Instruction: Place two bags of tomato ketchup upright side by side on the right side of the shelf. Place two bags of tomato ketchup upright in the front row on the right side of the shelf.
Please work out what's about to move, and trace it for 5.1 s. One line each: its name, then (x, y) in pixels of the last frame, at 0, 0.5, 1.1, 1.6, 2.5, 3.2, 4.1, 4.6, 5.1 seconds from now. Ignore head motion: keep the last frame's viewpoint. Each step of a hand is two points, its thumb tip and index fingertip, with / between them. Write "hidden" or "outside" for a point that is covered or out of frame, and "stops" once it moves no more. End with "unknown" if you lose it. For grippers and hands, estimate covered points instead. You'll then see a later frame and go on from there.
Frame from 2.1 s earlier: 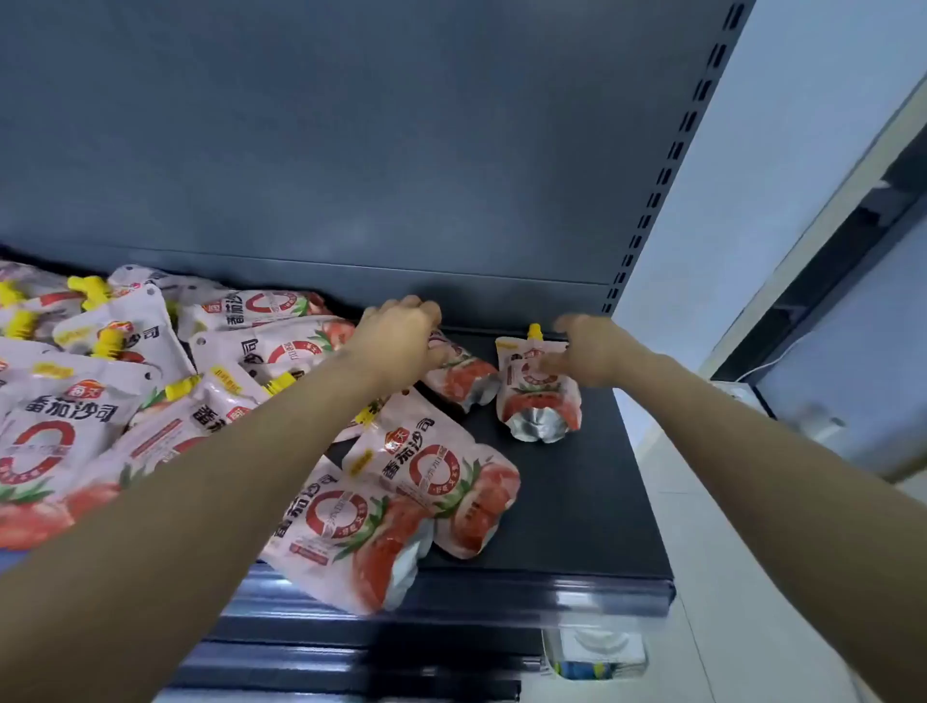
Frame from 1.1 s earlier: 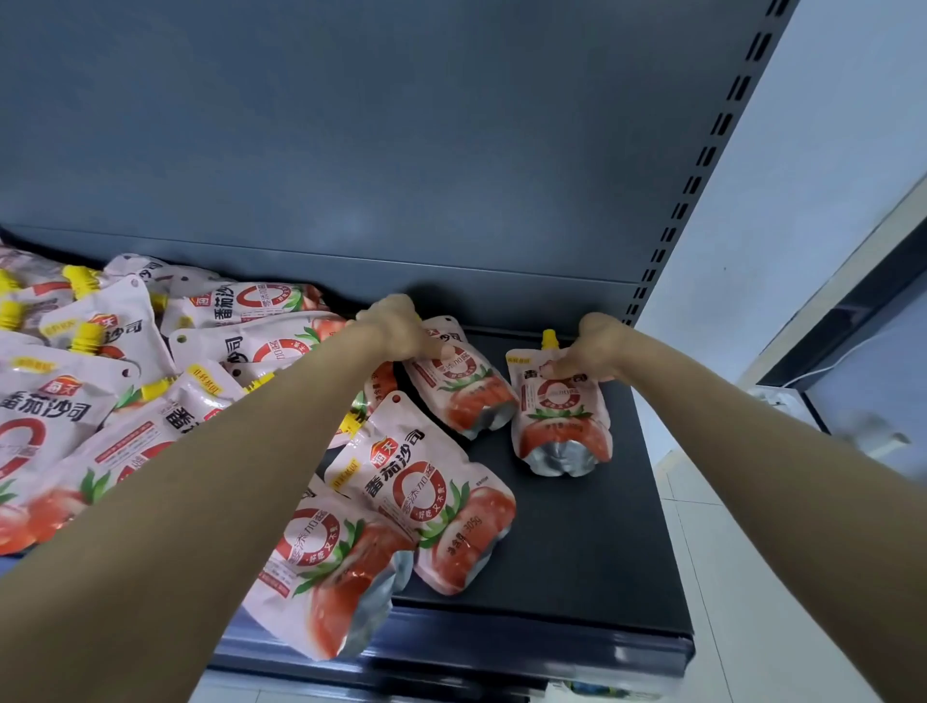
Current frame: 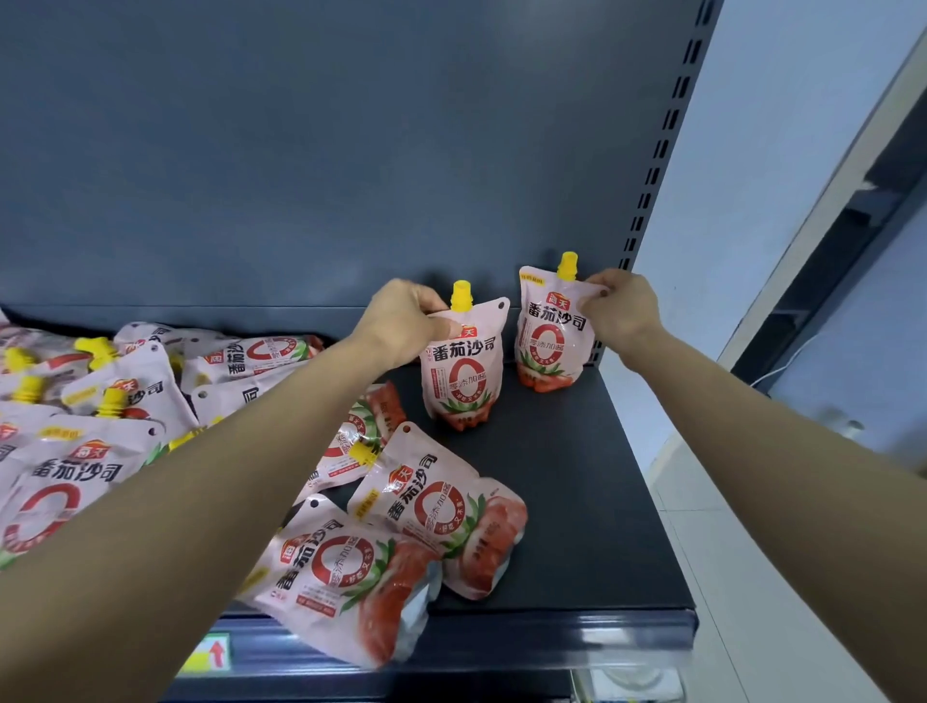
pink ketchup pouch: (553, 329) (543, 332) (540, 307) (545, 301) stops
pink ketchup pouch: (463, 362) (452, 356) (528, 392) (540, 397) (551, 422) stops
pink ketchup pouch: (442, 509) (442, 509) (442, 509) (442, 509) (442, 509) (444, 511) (493, 478) (554, 452) (564, 449)
pink ketchup pouch: (348, 580) (348, 580) (348, 580) (348, 580) (348, 580) (354, 578) (401, 529) (476, 522) (483, 524)
left hand: (456, 329)/(454, 327) (433, 333)/(431, 329) (517, 366)/(517, 357) (520, 360)/(523, 345) (306, 517)/(292, 452) (296, 568)/(274, 532) (333, 510)/(326, 485) (446, 483)/(453, 464) (442, 491)/(458, 480)
right hand: (596, 299)/(581, 287) (581, 293)/(570, 290) (576, 294)/(567, 290) (597, 277)/(595, 256) (382, 443)/(376, 385) (405, 490)/(414, 431) (501, 397)/(501, 408) (606, 387)/(587, 375) (611, 384)/(604, 383)

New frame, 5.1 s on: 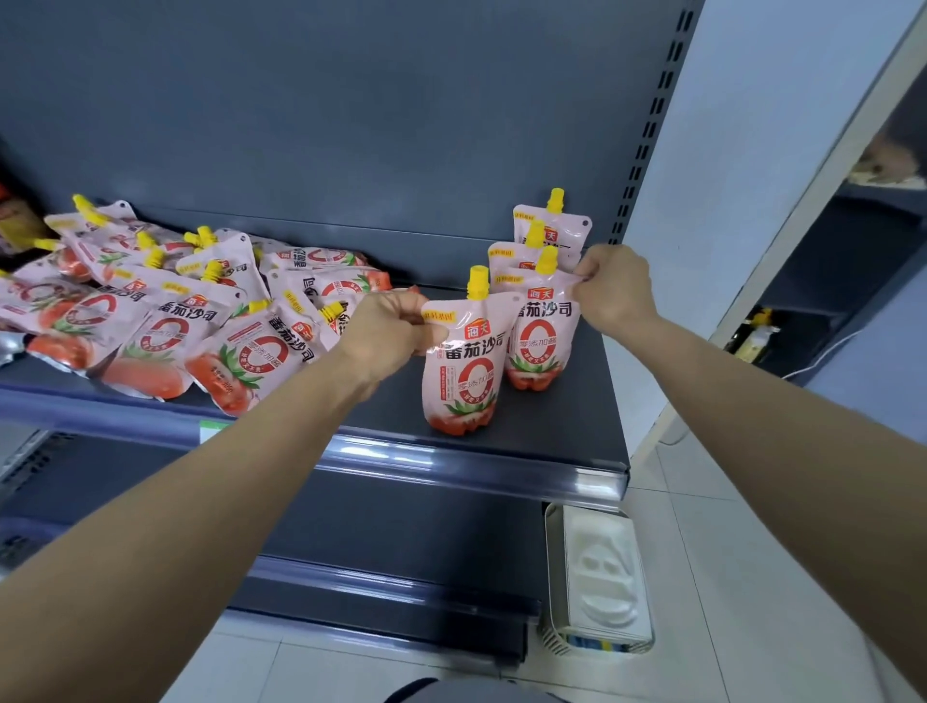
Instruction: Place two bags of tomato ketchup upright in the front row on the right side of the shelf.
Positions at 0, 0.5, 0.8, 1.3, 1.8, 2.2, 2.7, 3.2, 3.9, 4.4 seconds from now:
pink ketchup pouch: (540, 330) (531, 289) (471, 322) stops
pink ketchup pouch: (468, 362) (526, 363) (529, 364) (572, 417) stops
pink ketchup pouch: (330, 286) (330, 286) (330, 286) (330, 286) (330, 286) (330, 286) (330, 286) (330, 289) (402, 284) (435, 257)
pink ketchup pouch: (255, 357) (255, 357) (255, 357) (255, 357) (255, 357) (255, 357) (262, 360) (275, 363) (263, 317) (337, 293)
left hand: (441, 336)/(452, 322) (509, 331)/(519, 322) (490, 326)/(500, 310) (300, 241)/(280, 165) (213, 239)/(155, 145) (240, 306)/(205, 244) (270, 337)/(263, 279) (294, 328)/(288, 282) (287, 276)/(270, 274) (353, 261)/(330, 252)
right hand: (586, 288)/(578, 282) (577, 282)/(570, 281) (580, 229)/(556, 212) (367, 193)/(366, 132) (277, 217)/(265, 150) (314, 291)/(297, 242) (339, 330)/(327, 276) (339, 338)/(330, 289) (396, 254)/(397, 239) (457, 213)/(456, 210)

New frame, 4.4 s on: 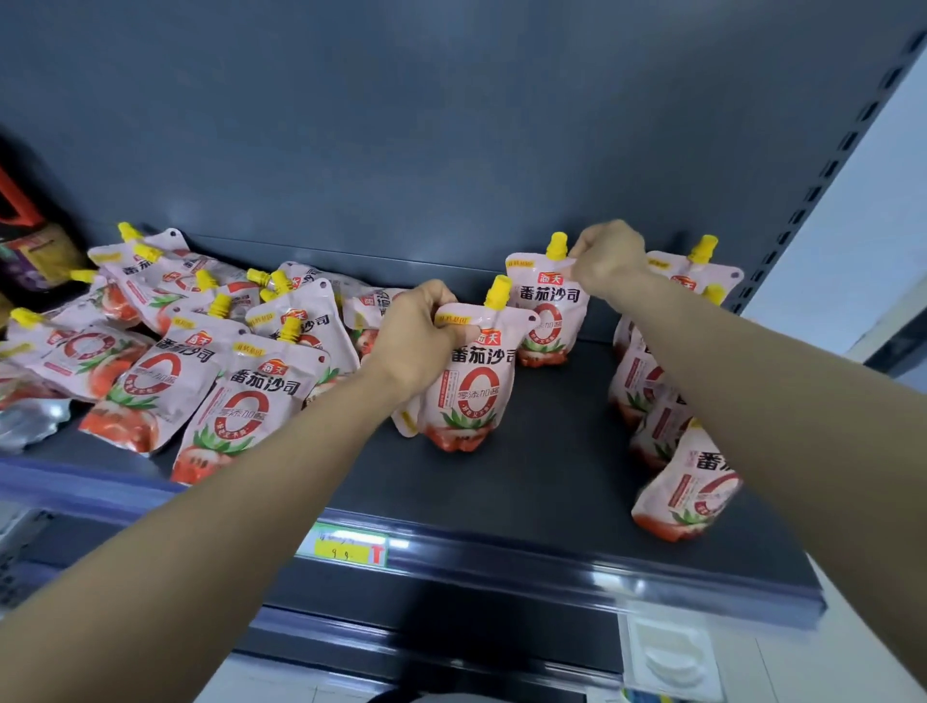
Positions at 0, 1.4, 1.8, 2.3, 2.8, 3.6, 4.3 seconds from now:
pink ketchup pouch: (546, 309) (532, 274) stops
pink ketchup pouch: (472, 377) (527, 353) (500, 358) stops
pink ketchup pouch: (410, 416) (410, 416) (410, 416) (410, 416) (386, 411) (395, 385) (344, 335)
pink ketchup pouch: (246, 410) (246, 410) (246, 410) (246, 410) (252, 418) (258, 411) (230, 382)
left hand: (476, 327)/(458, 322) (521, 327)/(522, 317) (425, 294)/(420, 226) (306, 377)/(289, 303) (277, 418)/(253, 354) (286, 395)/(237, 333) (250, 326)/(217, 302)
right hand: (582, 261)/(575, 255) (567, 218)/(556, 204) (487, 221)/(483, 174) (388, 359)/(335, 303) (421, 404)/(374, 346) (398, 336)/(382, 351) (397, 257)/(373, 259)

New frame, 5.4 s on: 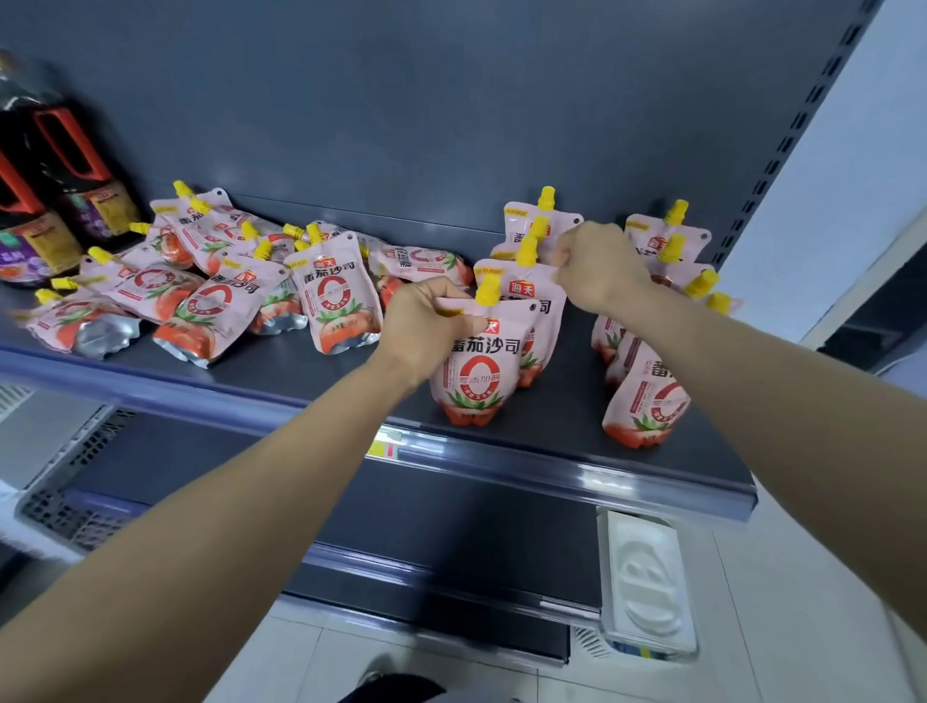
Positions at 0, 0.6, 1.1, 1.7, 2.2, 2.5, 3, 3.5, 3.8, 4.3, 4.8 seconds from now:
pink ketchup pouch: (533, 316) (512, 285) stops
pink ketchup pouch: (481, 362) (509, 363) (519, 398) stops
pink ketchup pouch: (420, 265) (420, 265) (420, 265) (420, 265) (420, 265) (420, 265) (420, 265) (398, 284) (400, 290) (442, 254) (433, 260)
pink ketchup pouch: (335, 293) (335, 293) (335, 293) (335, 293) (335, 293) (337, 292) (332, 296) (295, 293) (301, 296) (316, 288) (324, 288)
left hand: (484, 326)/(477, 316) (494, 316)/(500, 292) (317, 213)/(286, 136) (244, 244)/(231, 173) (302, 277)/(285, 228) (323, 278)/(309, 242) (309, 269)/(295, 267) (270, 261)/(261, 255) (277, 261)/(273, 251) (308, 249)/(297, 239) (318, 250)/(305, 240)
right hand: (577, 264)/(562, 257) (554, 221)/(556, 219) (385, 173)/(397, 108) (323, 217)/(329, 159) (349, 242)/(361, 203) (378, 234)/(379, 198) (385, 244)/(390, 208) (345, 269)/(351, 236) (350, 259)/(354, 253) (400, 190)/(416, 188) (403, 216)/(426, 210)

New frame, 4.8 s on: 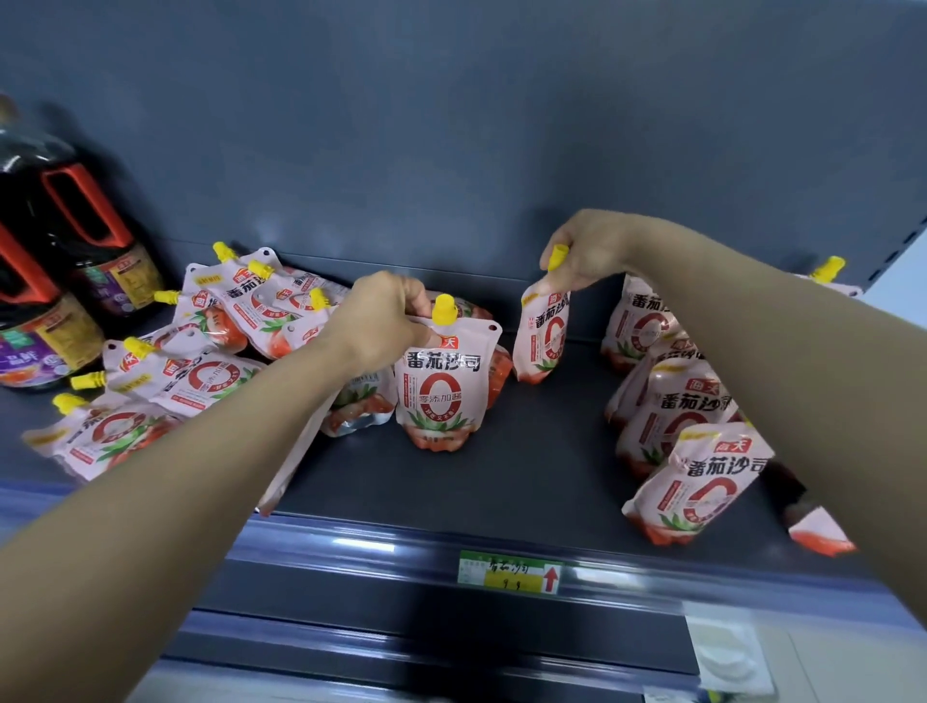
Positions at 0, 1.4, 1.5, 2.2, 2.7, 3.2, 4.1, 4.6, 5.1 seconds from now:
pink ketchup pouch: (542, 329) (546, 277) stops
pink ketchup pouch: (442, 383) (564, 357) (564, 360) (533, 358) stops
pink ketchup pouch: (495, 370) (495, 370) (495, 370) (495, 370) (453, 360) (455, 356) (442, 296) (441, 320) (486, 372)
pink ketchup pouch: hidden (402, 301) (402, 301) (402, 301) (402, 301) (402, 301) (415, 316) (423, 304) (434, 326)
left hand: (439, 341)/(425, 332) (562, 319)/(553, 313) (540, 317)/(532, 302) (312, 356)/(301, 308) (333, 330)/(321, 289) (334, 322)/(332, 278) (405, 309)/(381, 297) (414, 297)/(407, 284) (435, 291)/(434, 278)
right hand: (531, 291)/(546, 278) (611, 224)/(596, 221) (596, 219)/(585, 215) (410, 338)/(393, 296) (427, 360)/(390, 308) (417, 329)/(414, 302) (472, 244)/(458, 240) (472, 264)/(455, 259) (520, 309)/(506, 305)

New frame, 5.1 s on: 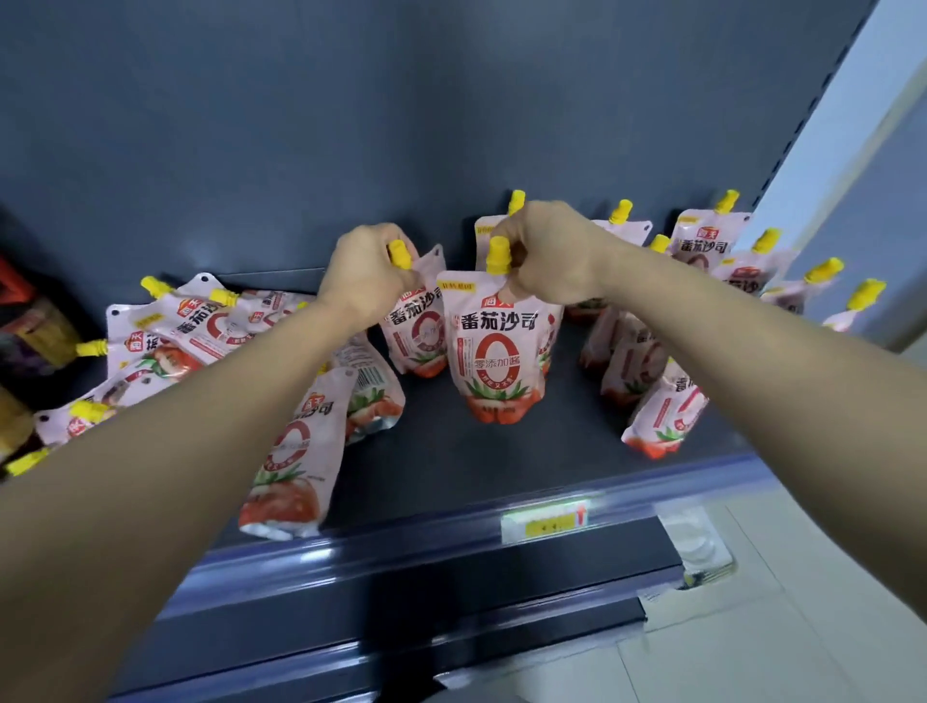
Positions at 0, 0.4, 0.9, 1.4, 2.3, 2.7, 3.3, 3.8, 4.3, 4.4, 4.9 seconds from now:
pink ketchup pouch: (495, 345) (556, 361) (584, 351) (564, 332) stops
pink ketchup pouch: (416, 316) (441, 339) (537, 414) (558, 412) (557, 430) stops
pink ketchup pouch: (369, 388) (369, 388) (369, 388) (369, 388) (369, 388) (369, 388) (369, 388) (354, 375) (367, 375) (368, 372) (376, 316)
pink ketchup pouch: (300, 452) (300, 452) (300, 452) (300, 452) (300, 452) (300, 452) (300, 452) (300, 452) (306, 454) (309, 457) (322, 451)
left hand: (417, 281)/(415, 268) (446, 296)/(436, 283) (560, 378)/(550, 367) (573, 389)/(579, 373) (444, 285)/(410, 194) (239, 364)/(183, 279) (249, 415)/(235, 356) (299, 424)/(289, 372) (307, 427)/(314, 387) (312, 423)/(312, 380) (333, 419)/(317, 399)
right hand: (512, 281)/(501, 280) (562, 304)/(557, 299) (589, 303)/(579, 292) (618, 278)/(589, 276) (506, 210)/(479, 157) (328, 257)/(289, 215) (344, 329)/(341, 320) (318, 360)/(331, 324) (330, 359)/(347, 330) (330, 357)/(342, 328) (370, 284)/(367, 257)

